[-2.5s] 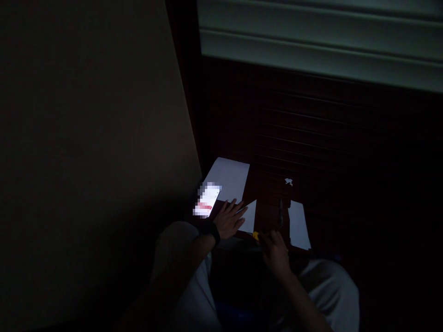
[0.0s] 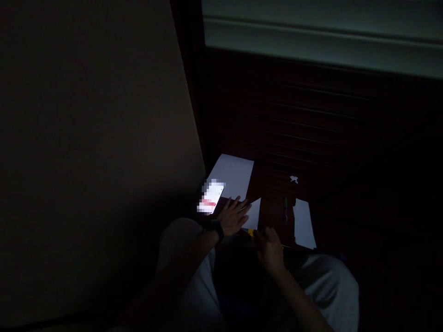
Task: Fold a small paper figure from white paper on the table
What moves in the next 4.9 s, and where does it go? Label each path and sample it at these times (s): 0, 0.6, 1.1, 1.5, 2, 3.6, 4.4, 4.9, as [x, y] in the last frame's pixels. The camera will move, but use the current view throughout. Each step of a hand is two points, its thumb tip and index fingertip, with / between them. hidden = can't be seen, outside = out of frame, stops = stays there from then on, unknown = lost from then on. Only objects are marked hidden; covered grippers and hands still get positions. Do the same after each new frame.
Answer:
folded white paper: [253, 215] [253, 215] [253, 215] [253, 213] [259, 220] [243, 198] [244, 201] [244, 202]
yellow utility knife: [257, 235] [253, 234] [255, 241] [301, 216] [304, 206] hidden [305, 211] [308, 208]
white paper offcut strip: hidden hidden hidden [233, 213] [233, 213] hidden [293, 213] [292, 213]
right hand: [259, 239]/[255, 233] [256, 239]/[252, 235] [258, 245]/[252, 236] [300, 220]/[300, 213] [303, 210]/[309, 211] unknown

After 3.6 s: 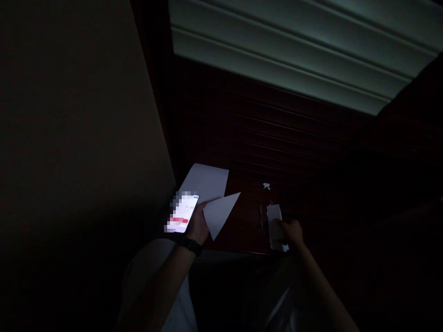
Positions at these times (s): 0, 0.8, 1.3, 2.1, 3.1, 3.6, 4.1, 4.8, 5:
folded white paper: [219, 213] [219, 217] [220, 217] [219, 217] [219, 215] [223, 213] [239, 196] [242, 186] [240, 183]
yellow utility knife: hidden [277, 218] [279, 215] [268, 213] [276, 219] [275, 210] [274, 199] stops
left hand: [207, 204]/[208, 202] [208, 204]/[211, 206] [209, 205]/[211, 206] [208, 205]/[210, 205] [208, 205]/[208, 205] [214, 200]/[216, 199] [238, 183]/[239, 184] [236, 180]/[237, 179] [233, 178]/[233, 178]

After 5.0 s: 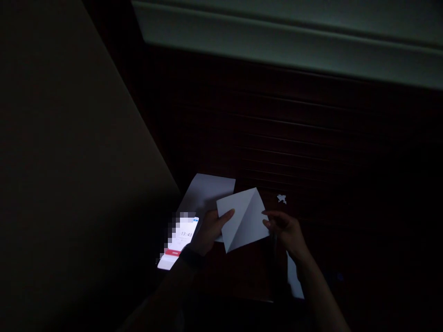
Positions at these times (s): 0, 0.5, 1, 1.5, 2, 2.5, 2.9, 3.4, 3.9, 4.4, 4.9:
folded white paper: [243, 219] [250, 221] [251, 222] [263, 235] [260, 212] [259, 219] [256, 213] [260, 221] [256, 224] stops
left hand: [232, 215]/[234, 213] [234, 210]/[235, 205] [232, 210]/[237, 207] [232, 244]/[242, 222] [238, 221]/[242, 221] [254, 232]/[255, 222] [250, 221]/[247, 223] [250, 218]/[245, 210] stops
right hand: [267, 223]/[265, 215] [272, 225]/[269, 222] [280, 237]/[272, 219] [285, 229]/[282, 222] [290, 221]/[288, 222] [283, 214]/[284, 218] [282, 213]/[284, 204] [259, 221]/[265, 209] [256, 222]/[261, 211] stops

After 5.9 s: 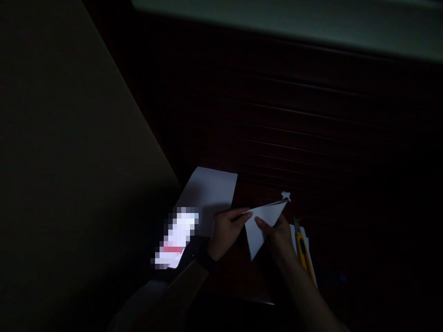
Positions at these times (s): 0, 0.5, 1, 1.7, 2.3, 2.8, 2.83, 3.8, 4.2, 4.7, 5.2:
folded white paper: [261, 223] [262, 228] [264, 230] [264, 232] [261, 236] [253, 241] [253, 241] [253, 238] [260, 224] stops
left hand: [250, 215]/[250, 209] [252, 217]/[252, 211] [253, 219]/[254, 214] [252, 220]/[254, 215] [251, 220]/[255, 217] [257, 224]/[261, 218] [257, 224]/[261, 218] [253, 220]/[255, 214] [249, 216]/[247, 206] stops
right hand: [261, 220]/[267, 206] [271, 214]/[274, 206] [279, 211]/[280, 211] [283, 211]/[287, 215] [279, 212]/[282, 214] [267, 215]/[268, 217] [267, 215]/[268, 217] [261, 223]/[258, 219] [267, 218]/[267, 213] stops

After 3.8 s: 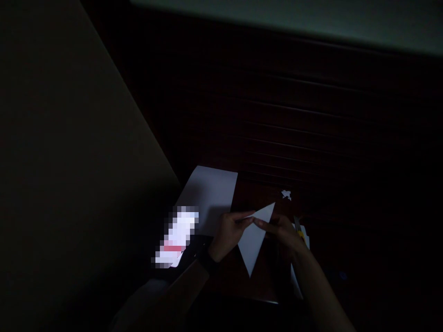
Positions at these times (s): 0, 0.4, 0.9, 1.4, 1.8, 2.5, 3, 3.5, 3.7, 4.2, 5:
folded white paper: [254, 236] [261, 222] [261, 222] [261, 222] [261, 222] [257, 214] [256, 211] [258, 217] [258, 217] [259, 218] [260, 221]
left hand: [254, 219]/[256, 213] [250, 214]/[247, 204] [249, 213]/[248, 207] [249, 213]/[247, 206] [248, 212]/[249, 207] [242, 207]/[242, 203] [241, 206]/[239, 202] [242, 207]/[241, 203] [244, 209]/[243, 205] [245, 211]/[244, 208] [246, 212]/[245, 209]
right hand: [262, 222]/[258, 217] [268, 217]/[267, 212] [269, 217]/[268, 213] [269, 217]/[268, 211] [268, 216]/[268, 211] [263, 217]/[266, 212] [267, 215]/[272, 209] [265, 216]/[268, 221] [269, 214]/[270, 219] [272, 212]/[276, 219] [277, 209]/[280, 215]

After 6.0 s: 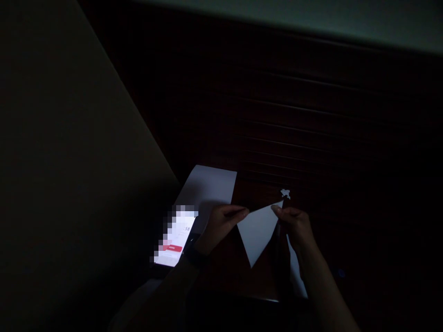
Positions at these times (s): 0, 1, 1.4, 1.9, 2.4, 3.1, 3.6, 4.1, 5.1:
folded white paper: [258, 230] [251, 247] [250, 246] [251, 249] [248, 252] [244, 254] [243, 250] [245, 249] [255, 210]
left hand: [247, 213]/[249, 210] [256, 224]/[260, 214] [254, 222]/[258, 211] [256, 224]/[262, 216] [256, 227]/[263, 217] [254, 228]/[261, 220] [253, 228]/[261, 219] [252, 223]/[257, 215] [234, 199]/[240, 198]
right hand: [277, 209]/[281, 218] [265, 216]/[267, 222] [267, 214]/[269, 217] [269, 215]/[273, 220] [269, 216]/[274, 222] [269, 218]/[270, 220] [269, 213]/[271, 223] [268, 212]/[269, 218] [267, 213]/[265, 219]

